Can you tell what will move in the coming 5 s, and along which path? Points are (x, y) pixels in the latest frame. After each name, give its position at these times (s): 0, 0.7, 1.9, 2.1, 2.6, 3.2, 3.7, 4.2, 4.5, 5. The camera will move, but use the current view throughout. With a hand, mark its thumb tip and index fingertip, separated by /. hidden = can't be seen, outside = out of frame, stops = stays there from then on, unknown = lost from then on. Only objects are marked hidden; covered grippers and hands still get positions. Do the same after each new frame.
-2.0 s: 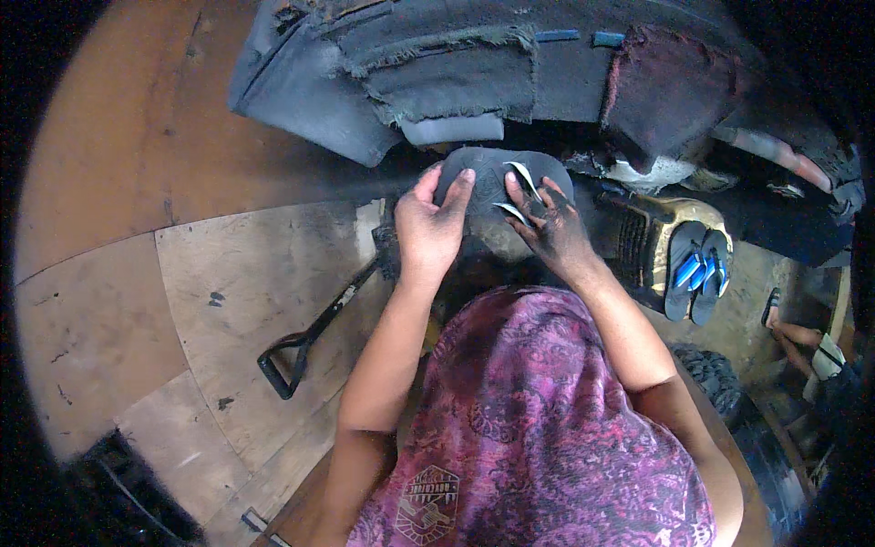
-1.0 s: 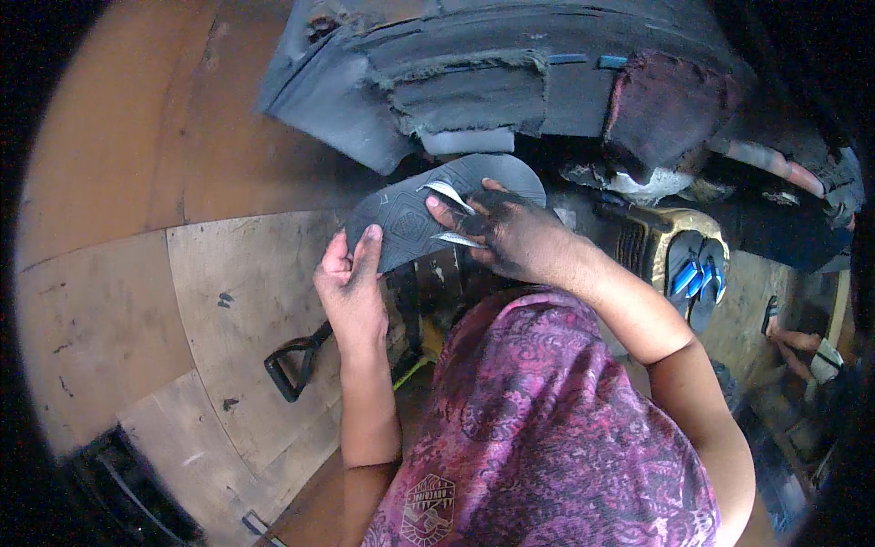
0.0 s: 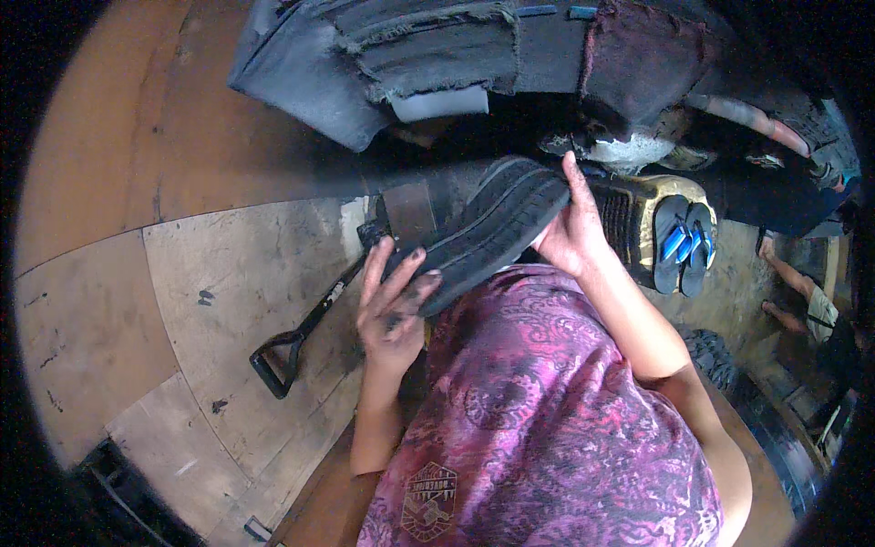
black flip-flop with white straps and tire-tread sole: (481, 232) (464, 162) (440, 169) (444, 167) (442, 168) (426, 200) (434, 185) (429, 207) (450, 193) (462, 183)
left hand: (418, 284)/(401, 247) (435, 181)/(423, 154) (441, 174)/(429, 148) (441, 177)/(430, 150) (449, 188)/(433, 160) (401, 245)/(384, 211) (405, 222)/(388, 192) (386, 265)/(370, 233) (401, 258)/(393, 242) (429, 218)/(419, 217)
right hand: (568, 160)/(522, 170) (535, 123)/(505, 126) (489, 136)/(451, 144) (494, 136)/(458, 142) (486, 138)/(448, 145) (496, 139)/(456, 149) (505, 132)/(470, 141) (501, 140)/(474, 138) (480, 157)/(474, 139) (489, 166)/(494, 159)

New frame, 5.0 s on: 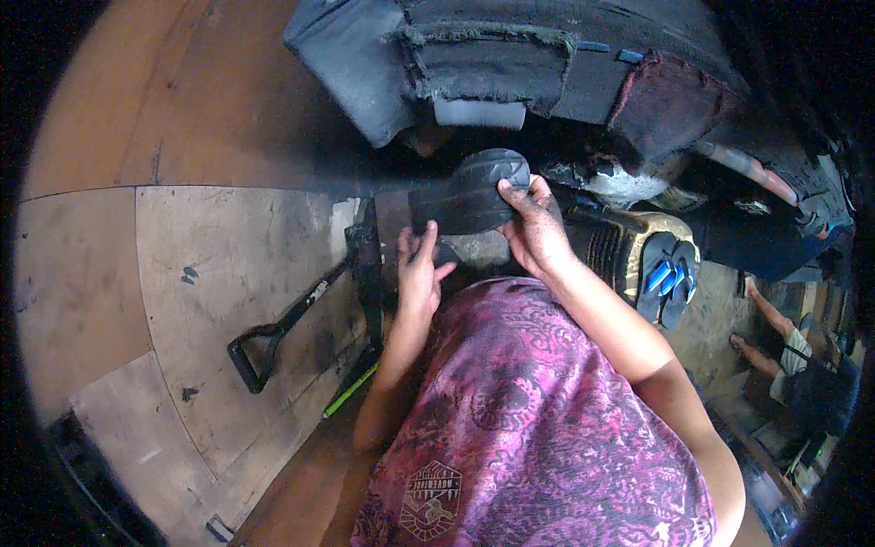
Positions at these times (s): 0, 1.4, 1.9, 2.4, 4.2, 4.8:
black flip-flop with white straps and tire-tread sole: (470, 196) (493, 245) (485, 213) (478, 205) (483, 194) (465, 180)
left hand: (432, 226)/(418, 224) (474, 212)/(476, 199) (495, 161)/(493, 167) (486, 156)/(477, 158) (499, 169)/(500, 166) (480, 165)/(469, 165)
right hand: (505, 181)/(508, 176) (514, 200)/(508, 206) (520, 181)/(496, 175) (507, 166)/(479, 161) (498, 215)/(522, 166) (455, 236)/(476, 160)

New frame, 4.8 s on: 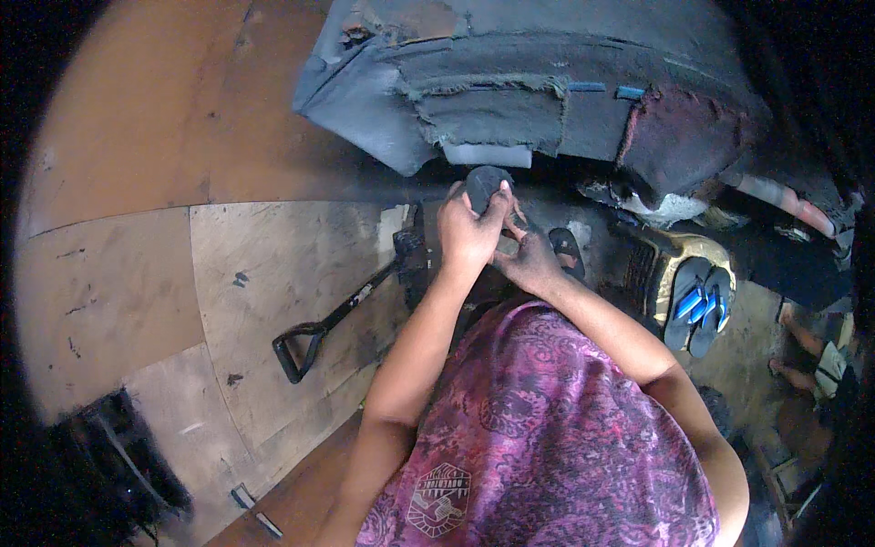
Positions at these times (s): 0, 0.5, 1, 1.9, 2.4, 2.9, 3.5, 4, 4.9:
black flip-flop with white straps and tire-tread sole: (491, 205) (490, 205) (491, 204) (504, 209) (532, 207) (465, 214) (486, 210) (494, 190) (513, 193)
left hand: (503, 193)/(494, 191) (499, 202)/(495, 194) (503, 205)/(498, 199) (511, 217)/(508, 205) (498, 231)/(493, 215) (446, 255)/(429, 225) (431, 223)/(441, 211) (445, 182)/(459, 178) (465, 185)/(476, 177)
right hand: (481, 257)/(502, 185) (501, 254)/(499, 183) (507, 247)/(496, 194) (539, 240)/(504, 191) (610, 216)/(605, 205) (535, 186)/(519, 176) (520, 217)/(524, 188) (513, 203)/(530, 176) (530, 214)/(558, 179)

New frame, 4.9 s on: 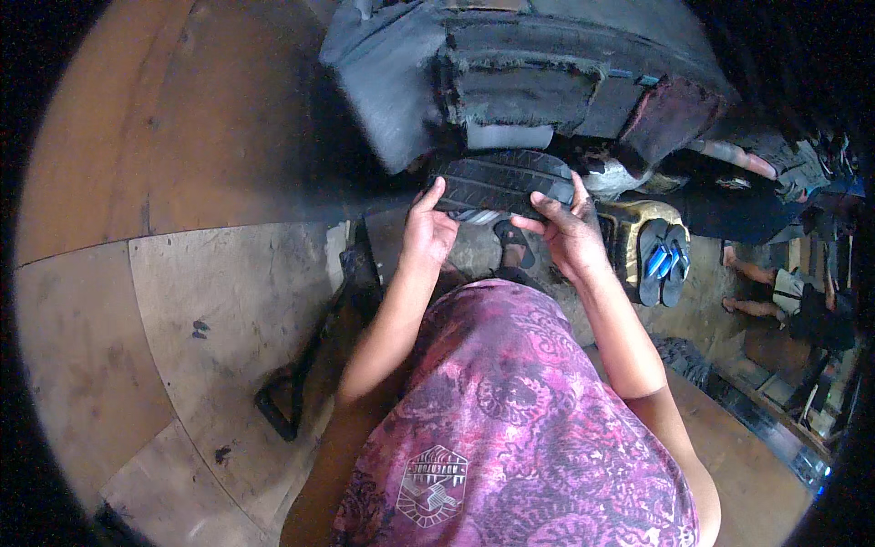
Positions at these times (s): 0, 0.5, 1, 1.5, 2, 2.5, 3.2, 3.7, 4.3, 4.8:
black flip-flop with white straps and tire-tread sole: (500, 182) (543, 201) (548, 217) (543, 212) (536, 212) (546, 215) (461, 237) (504, 222) (498, 218) (501, 228)
left hand: (442, 181)/(449, 173) (474, 191)/(479, 180) (496, 195)/(482, 168) (488, 189)/(480, 168) (478, 189)/(474, 167) (493, 199)/(487, 176) (445, 322)/(418, 300) (498, 171)/(497, 167) (490, 181)/(479, 174) (467, 167)/(477, 162)
right hand: (536, 197)/(549, 162) (583, 233)/(595, 193) (595, 278)/(602, 242) (585, 270)/(593, 234) (573, 271)/(583, 235) (600, 262)/(592, 230) (495, 189)/(480, 179) (524, 171)/(499, 170) (516, 164)/(487, 167) (497, 188)/(488, 163)

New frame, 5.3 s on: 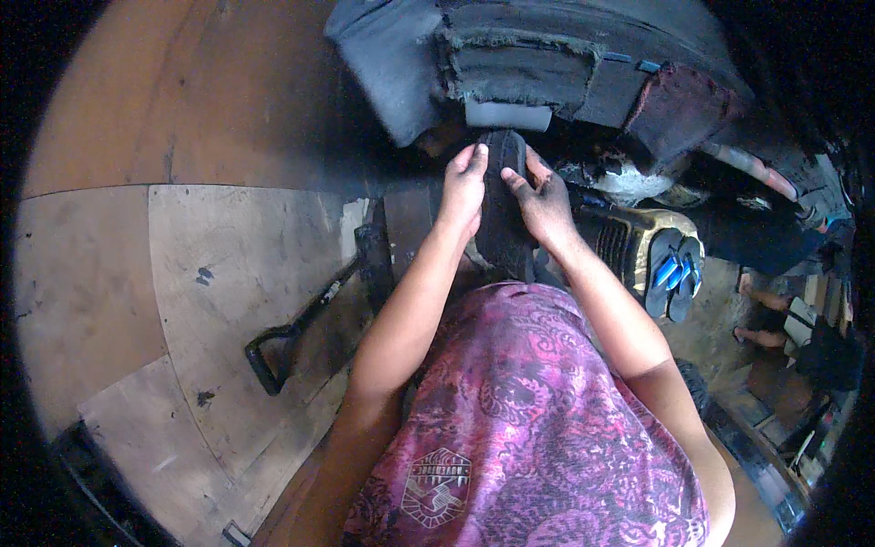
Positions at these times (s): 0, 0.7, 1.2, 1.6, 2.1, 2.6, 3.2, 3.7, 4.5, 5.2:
black flip-flop with white straps and tire-tread sole: (503, 202) (511, 225) (507, 195) (507, 192) (512, 179) (524, 165) (539, 162) (546, 209) (533, 179) (568, 199)
left hand: (483, 146)/(497, 141) (503, 172)/(509, 170) (506, 155)/(502, 160) (509, 155)/(495, 165) (516, 156)/(505, 167) (516, 158)/(513, 154) (506, 168)/(506, 158) (457, 193)/(466, 187) (456, 140)/(473, 134) (487, 145)/(505, 145)
right hand: (506, 174)/(512, 140) (512, 187)/(506, 159) (488, 227)/(512, 149) (491, 225)/(504, 156) (509, 217)/(510, 154) (528, 203)/(513, 158) (548, 207)/(511, 163) (639, 229)/(606, 192) (540, 200)/(549, 186) (591, 231)/(611, 198)

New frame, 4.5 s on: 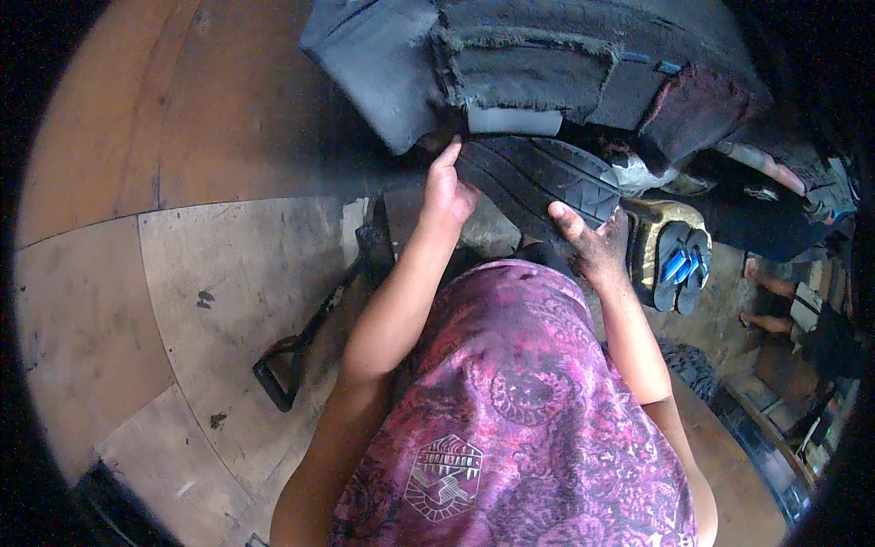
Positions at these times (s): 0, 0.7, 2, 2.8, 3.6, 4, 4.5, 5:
black flip-flop with white straps and tire-tread sole: (539, 182) (577, 204) (522, 172) outside outside hidden hidden hidden
black sandal with gray-and-white striped strap: hidden hidden hidden hidden hidden (497, 234) (501, 190) (500, 185)
left hand: (456, 139)/(473, 131) (489, 146)/(508, 144) (495, 184)/(474, 162) (381, 104)/(399, 64) (533, 239)/(533, 61) (463, 212)/(444, 195) (516, 157)/(489, 151) (514, 158)/(491, 150)
right hand: (549, 207)/(557, 189) (603, 241)/(622, 203) (573, 147)/(542, 145) (734, 239)/(698, 158) unknown

